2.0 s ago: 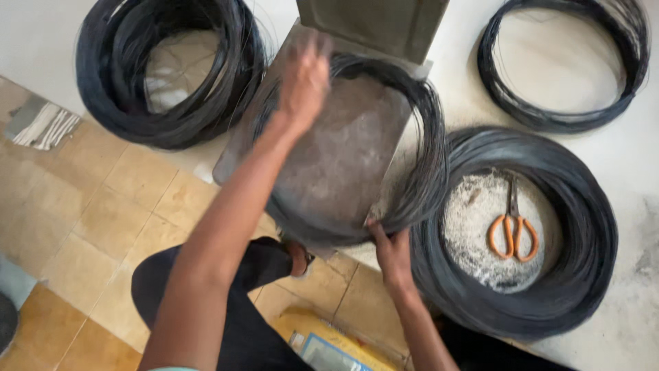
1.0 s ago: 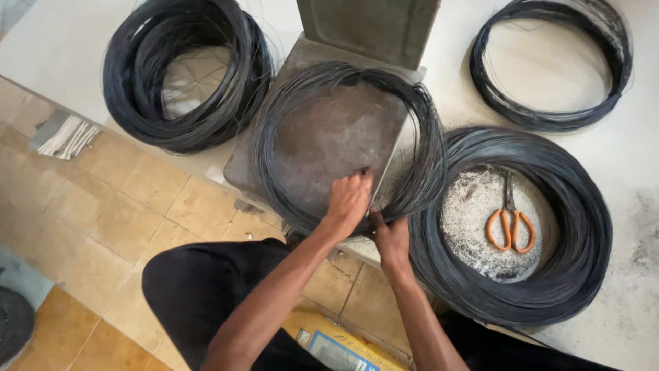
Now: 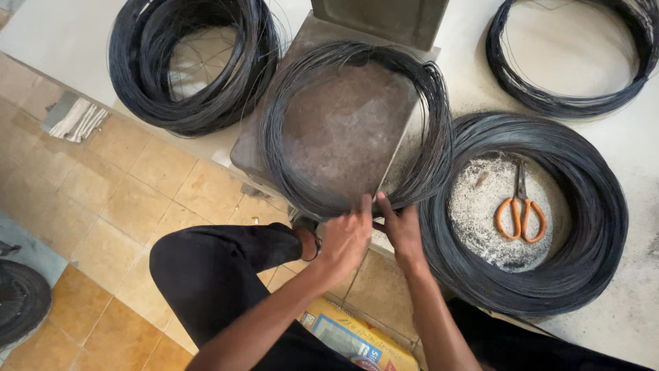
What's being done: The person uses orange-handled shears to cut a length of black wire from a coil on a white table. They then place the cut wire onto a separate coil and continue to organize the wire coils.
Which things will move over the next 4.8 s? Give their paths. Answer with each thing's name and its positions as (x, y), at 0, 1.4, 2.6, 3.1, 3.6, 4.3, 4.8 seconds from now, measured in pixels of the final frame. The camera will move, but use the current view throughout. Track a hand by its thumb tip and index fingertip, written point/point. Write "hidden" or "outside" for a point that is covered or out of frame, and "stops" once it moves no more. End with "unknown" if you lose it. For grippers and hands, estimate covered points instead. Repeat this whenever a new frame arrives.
loose black wire coil: (356, 131) (350, 122) (355, 126) (370, 133) (368, 135) (378, 130) (377, 131)
left hand: (360, 226)/(367, 203) (368, 228)/(367, 228) (365, 226)/(369, 205) (377, 217)/(385, 205) (353, 232)/(362, 202) (386, 244)/(392, 214) (327, 253)/(335, 240)
right hand: (378, 190)/(394, 181) (384, 197)/(388, 201) (372, 226)/(385, 210) (388, 235)/(403, 211) (389, 233)/(402, 205) (395, 227)/(404, 203) (396, 227)/(405, 204)

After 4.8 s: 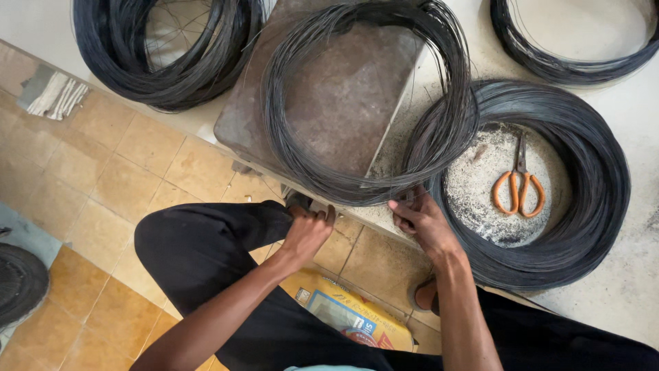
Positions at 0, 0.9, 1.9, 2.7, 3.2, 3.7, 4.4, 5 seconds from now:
left hand: (320, 231)/(328, 218) (380, 225)/(383, 223) (377, 217)/(370, 160) (376, 183)/(384, 174) (378, 178)/(382, 176) (379, 188)/(380, 177) (387, 196)/(382, 185) (387, 203)/(381, 191)
right hand: (389, 204)/(399, 180) (391, 209)/(409, 188) (387, 215)/(388, 199) (392, 206)/(386, 202) (388, 213)/(381, 208) (384, 204)/(380, 197) (392, 185)/(391, 181) (436, 195)/(446, 195)

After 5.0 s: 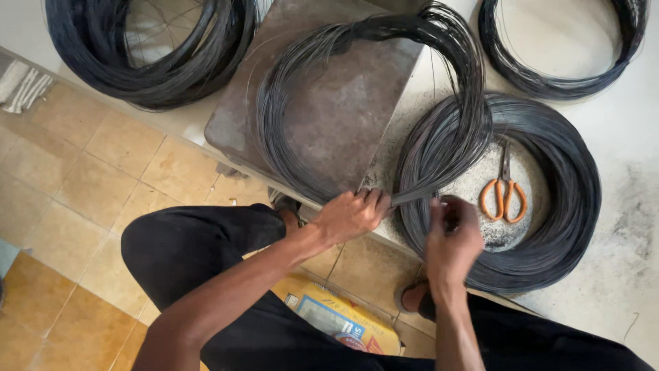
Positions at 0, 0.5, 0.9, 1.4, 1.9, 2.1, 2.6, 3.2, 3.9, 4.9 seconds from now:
loose black wire coil: (373, 109) (367, 117) (366, 116) (371, 114) (370, 112) (370, 115) (372, 116) (368, 115) (364, 121) (370, 119)
left hand: (388, 210)/(381, 198) (380, 208)/(381, 202) (379, 203)/(386, 195) (392, 203)/(395, 190) (388, 201)/(392, 194) (381, 198)/(391, 195) (386, 201)/(390, 199) (375, 205)/(378, 207) (375, 210)/(379, 208) (383, 211)/(383, 208)
right hand: (435, 202)/(444, 203) (387, 190)/(394, 197) (390, 183)/(384, 178) (402, 177)/(397, 180) (391, 175)/(405, 163) (393, 175)/(404, 171) (401, 189)/(405, 185) (395, 180)/(389, 183) (394, 202)/(396, 214) (445, 223)/(423, 236)

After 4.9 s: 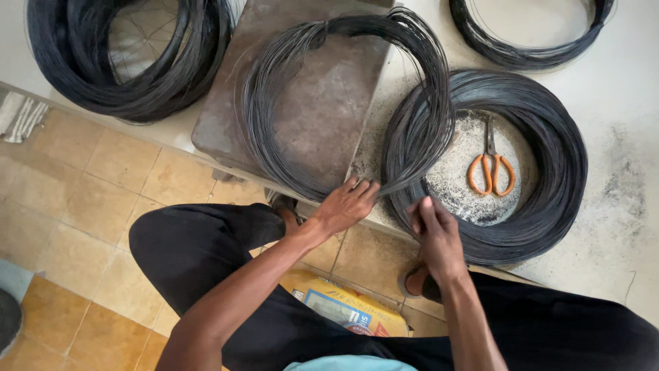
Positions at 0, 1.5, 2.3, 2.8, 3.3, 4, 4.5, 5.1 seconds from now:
loose black wire coil: (347, 107) (364, 91) (359, 94) (351, 94) (345, 97) stops
left hand: (370, 195)/(371, 192) (403, 170)/(392, 165) (390, 181)/(374, 169) (385, 182)/(374, 170) (381, 190)/(371, 181) (378, 190)/(372, 185) (373, 192)/(375, 186) (389, 191)/(376, 189)
right hand: (428, 199)/(409, 213) (447, 227)/(447, 229) (394, 172)/(395, 171) (383, 189)/(383, 193) (394, 192)/(395, 177) (377, 153)/(376, 173) (384, 174)/(386, 169) (387, 190)/(382, 196)

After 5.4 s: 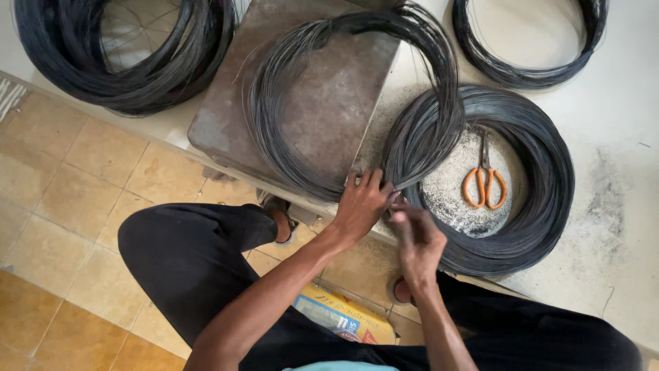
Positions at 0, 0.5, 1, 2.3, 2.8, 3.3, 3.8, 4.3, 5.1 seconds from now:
left hand: (395, 195)/(384, 192) (406, 190)/(393, 183) (403, 189)/(389, 181) (394, 193)/(381, 185) (393, 198)/(384, 189) (389, 201)/(383, 191) (385, 204)/(379, 193) (398, 197)/(383, 194) (398, 186)/(382, 177)
right hand: (395, 211)/(391, 215) (441, 220)/(431, 225) (462, 227)/(457, 220) (378, 184)/(372, 172) (408, 197)/(411, 167) (387, 175)/(411, 167) (404, 170)/(393, 173) (433, 233)/(433, 261) (449, 253)/(438, 256)

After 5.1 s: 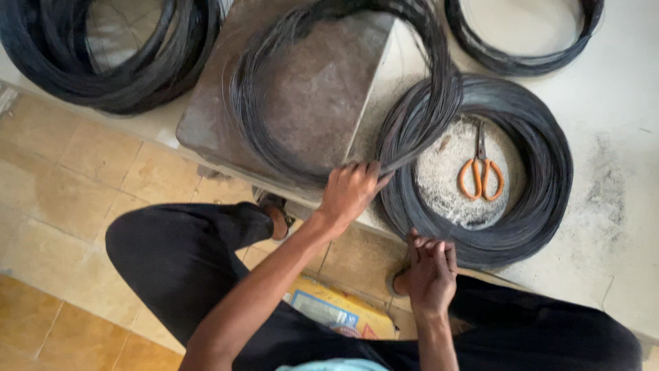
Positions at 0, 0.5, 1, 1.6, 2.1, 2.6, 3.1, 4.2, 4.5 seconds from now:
left hand: (390, 178)/(374, 170) (389, 180)/(375, 171) (375, 189)/(370, 173) (366, 186)/(363, 197) (367, 192)/(367, 200) (376, 190)/(368, 182) (387, 189)/(370, 169) (388, 191)/(371, 180) (382, 194)/(374, 186)
right hand: (444, 245)/(433, 248) (403, 168)/(395, 172) (364, 173)/(371, 160) (353, 171)/(356, 171) (354, 165)/(356, 168) (354, 155)/(353, 157) (393, 161)/(379, 171) (375, 176)/(376, 176) (351, 158)/(351, 154)

